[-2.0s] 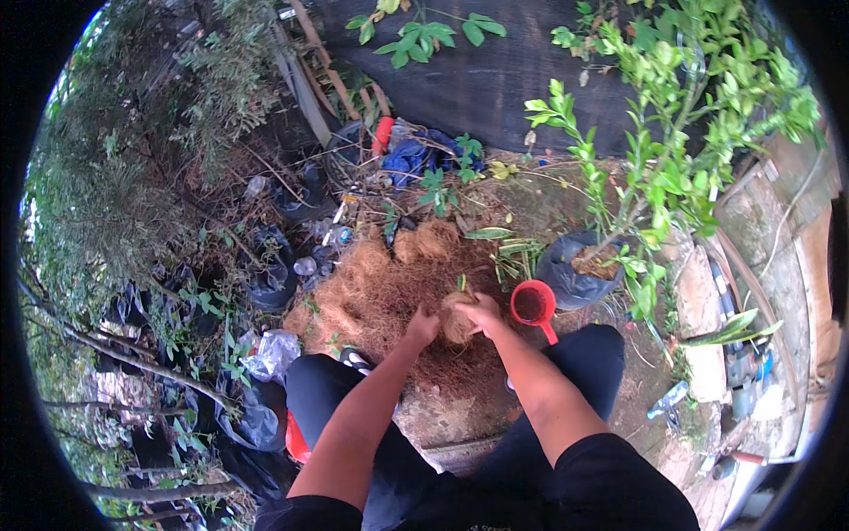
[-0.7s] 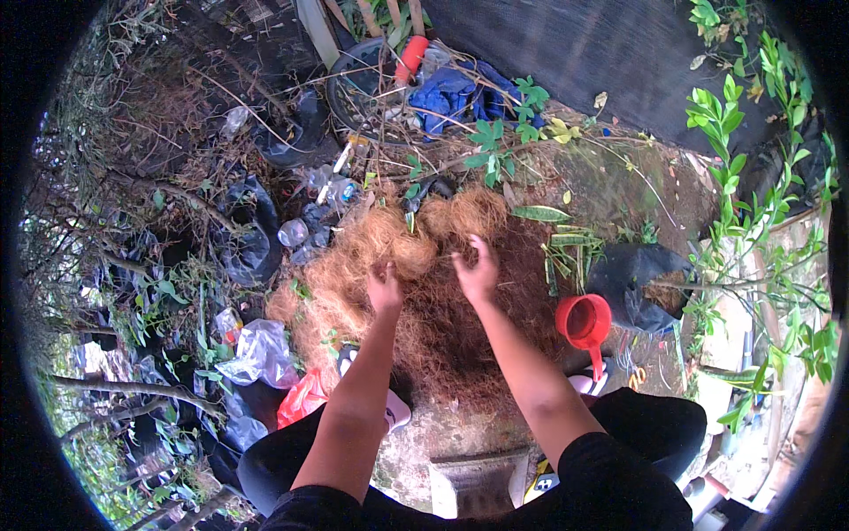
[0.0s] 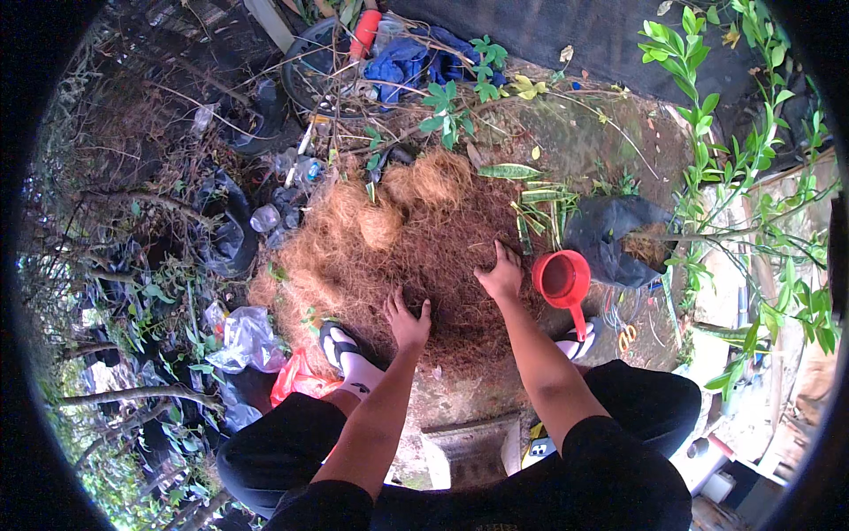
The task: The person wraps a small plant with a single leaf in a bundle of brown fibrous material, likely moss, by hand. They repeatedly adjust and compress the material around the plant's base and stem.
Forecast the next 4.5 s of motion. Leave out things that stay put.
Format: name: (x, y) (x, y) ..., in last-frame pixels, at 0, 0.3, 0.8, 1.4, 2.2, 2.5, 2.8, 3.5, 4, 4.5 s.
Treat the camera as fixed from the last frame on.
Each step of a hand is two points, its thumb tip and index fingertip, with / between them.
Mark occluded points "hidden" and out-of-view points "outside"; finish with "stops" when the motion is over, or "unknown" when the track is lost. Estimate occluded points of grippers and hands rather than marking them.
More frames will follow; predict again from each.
variegated snake plant leaf: (508, 171) (508, 171) (508, 171) (508, 171) (504, 171) (497, 176) (490, 193) (437, 260) (397, 277) (395, 261)
left hand: (426, 304)/(397, 288) (442, 302)/(417, 285) (432, 314)/(421, 298) (441, 305)/(428, 291) (447, 287)/(442, 273) (440, 283)/(438, 272) (450, 280)/(447, 268) (436, 302)/(433, 298) (406, 309)/(404, 306) (404, 296)/(397, 293)
right hand: (476, 269)/(498, 238) (461, 286)/(472, 260) (492, 266)/(501, 248) (506, 240)/(513, 243) (511, 191)/(524, 167) (515, 186)/(520, 170) (513, 194)/(512, 188) (465, 292)/(463, 272) (432, 320)/(431, 276) (441, 304)/(445, 277)

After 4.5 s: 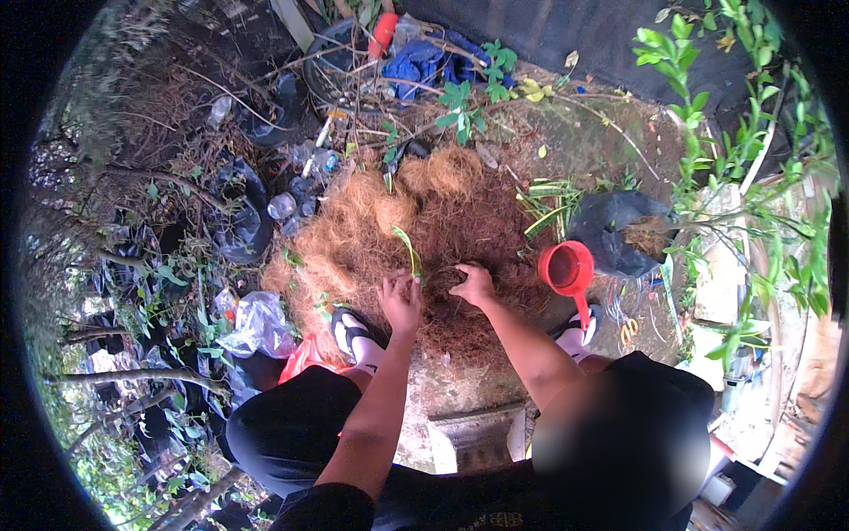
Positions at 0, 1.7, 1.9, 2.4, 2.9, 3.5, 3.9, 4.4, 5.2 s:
variegated snake plant leaf: (410, 248) (549, 128) (548, 128) (534, 108) (548, 93) (482, 80) (539, 92) (573, 125) (540, 117)
clump of dark brown fibre: (442, 283) (505, 198) (525, 210) (515, 190) (513, 178) (514, 180) (529, 193) (532, 212) (512, 196)
left hand: (417, 282)/(410, 279) (527, 211)/(480, 158) (537, 218)/(490, 162) (513, 198)/(498, 156) (516, 193)/(494, 145) (495, 156)/(491, 134) (507, 160)/(518, 143) (516, 180)/(515, 159) (485, 164)/(480, 147)
right hand: (451, 292)/(455, 267) (533, 172)/(518, 174) (616, 164)/(526, 145) (566, 138)/(509, 137) (520, 149)/(511, 150) (564, 149)/(512, 130) (561, 139)/(527, 119) (520, 183)/(499, 165) (508, 148)/(497, 153)

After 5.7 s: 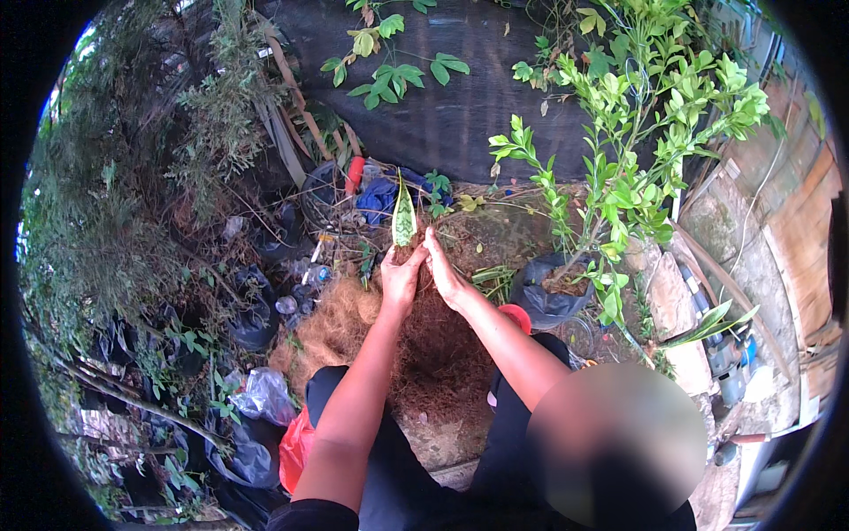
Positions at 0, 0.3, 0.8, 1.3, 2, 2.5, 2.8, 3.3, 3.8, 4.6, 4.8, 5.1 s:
variegated snake plant leaf: (403, 215) (417, 225) (414, 221) (370, 214) (348, 224) (347, 207) (351, 208) (399, 209) (398, 209) (405, 213) (394, 216) (371, 226)
clump of dark brown fibre: (418, 269) (424, 276) (422, 277) (401, 268) (385, 263) (387, 257) (387, 258) (410, 274) (407, 274) (413, 276) (407, 275) (397, 273)
left hand: (426, 245)/(418, 235) (435, 255)/(428, 249) (431, 252)/(426, 251) (390, 237)/(400, 242) (373, 236)/(378, 235) (359, 234)/(382, 231) (362, 235)/(385, 232) (394, 247)/(418, 246) (392, 245)/(416, 246) (402, 245)/(420, 248) (397, 242)/(411, 248) (382, 240)/(398, 246)
right hand: (432, 228)/(424, 229) (437, 219)/(437, 223) (448, 219)/(448, 224) (471, 212)/(468, 218) (404, 274)/(407, 276) (456, 219)/(457, 223) (485, 205)/(487, 210) (414, 247)/(413, 246) (448, 216)/(448, 219) (436, 229)/(436, 228) (458, 212)/(456, 214) (428, 240)/(429, 235)

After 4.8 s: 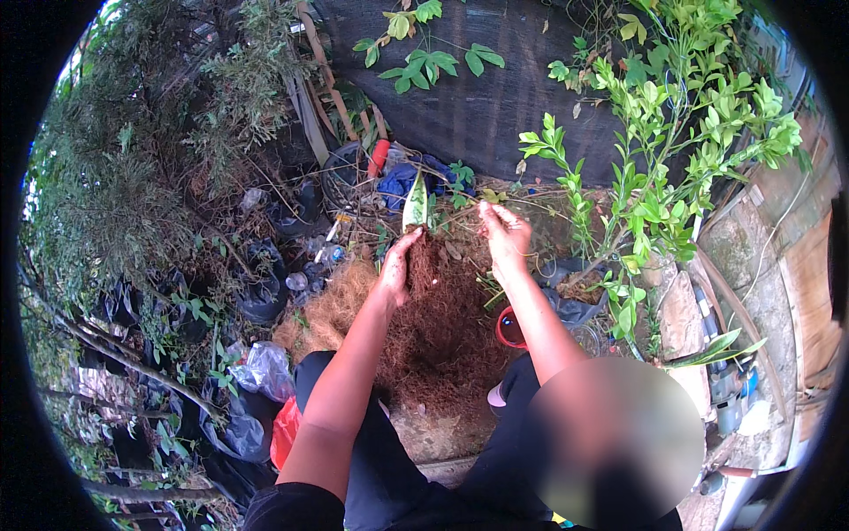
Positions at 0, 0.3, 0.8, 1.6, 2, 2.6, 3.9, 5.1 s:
variegated snake plant leaf: (415, 203) (391, 210) (392, 211) (290, 243) (271, 245) (299, 240) (377, 229) (420, 194)
clump of dark brown fibre: (423, 264) (413, 261) (413, 259) (318, 287) (300, 284) (327, 284) (391, 285) (434, 255)
left hand: (416, 229)/(429, 237) (401, 226)/(417, 233) (401, 228)/(413, 230) (301, 258)/(316, 265) (281, 259)/(298, 262) (308, 255)/(320, 261) (380, 251)/(391, 258) (419, 228)/(436, 228)
right hand: (481, 206)/(479, 207) (448, 231)/(450, 226) (432, 247)/(432, 242) (403, 287)/(405, 284) (347, 279)/(342, 271) (415, 299)/(419, 291) (432, 343)/(424, 325) (508, 228)/(482, 230)

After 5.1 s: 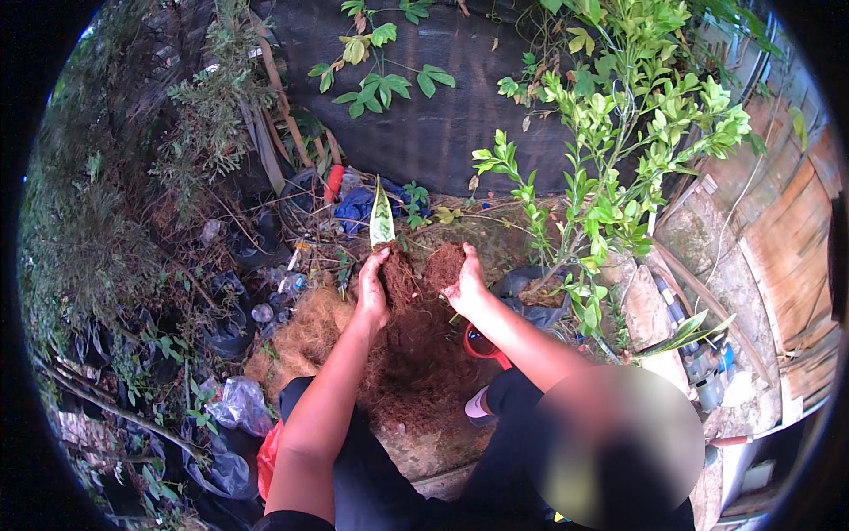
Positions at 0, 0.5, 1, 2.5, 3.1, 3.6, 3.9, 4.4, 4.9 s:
variegated snake plant leaf: (381, 218) (421, 236) (423, 232) (435, 200) (443, 200) (438, 204) (438, 206) (427, 215) (426, 217)
clump of dark brown fibre: (399, 276) (419, 269) (420, 271) (428, 271) (436, 268) (433, 271) (437, 273) (431, 276) (431, 279)
left hand: (383, 250)/(399, 250) (422, 265)/(407, 249) (408, 250)/(402, 243) (391, 264)/(384, 248) (379, 256)/(384, 270) (424, 294)/(415, 299) (397, 272)/(399, 289) (417, 284)/(408, 283) (371, 248)/(377, 253)
right hand: (467, 243)/(443, 248) (445, 248)/(430, 245) (432, 254)/(418, 253) (438, 240)/(419, 246) (446, 238)/(426, 244) (440, 242)/(425, 248) (441, 244)/(429, 249) (434, 246)/(419, 255) (430, 250)/(422, 257)

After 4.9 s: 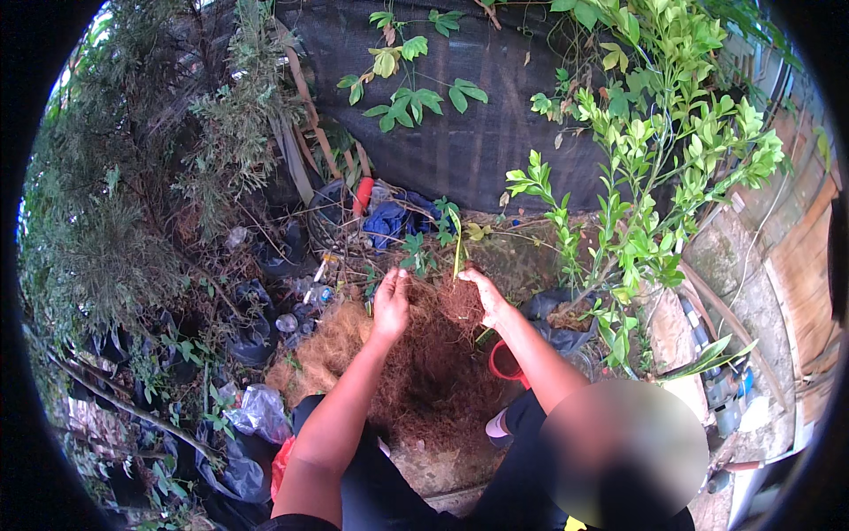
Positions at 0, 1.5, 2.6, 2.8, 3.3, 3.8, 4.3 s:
variegated snake plant leaf: (458, 239) (429, 278) (444, 264) (446, 258) (457, 243) (457, 247) (468, 237)
clump of dark brown fibre: (460, 301) (468, 329) (472, 322) (475, 317) (478, 308) (476, 308) (482, 301)
left hand: (401, 269)/(406, 274) (409, 272)/(416, 273) (444, 304)/(447, 294) (444, 301)/(446, 294) (442, 301)/(441, 299) (446, 319)/(444, 309) (431, 302)/(431, 302)
right hand: (461, 272)/(452, 279) (463, 307)/(451, 313) (476, 300)/(450, 305) (477, 295)/(451, 302) (483, 285)/(458, 287) (483, 285)/(457, 286) (490, 281)/(457, 281)

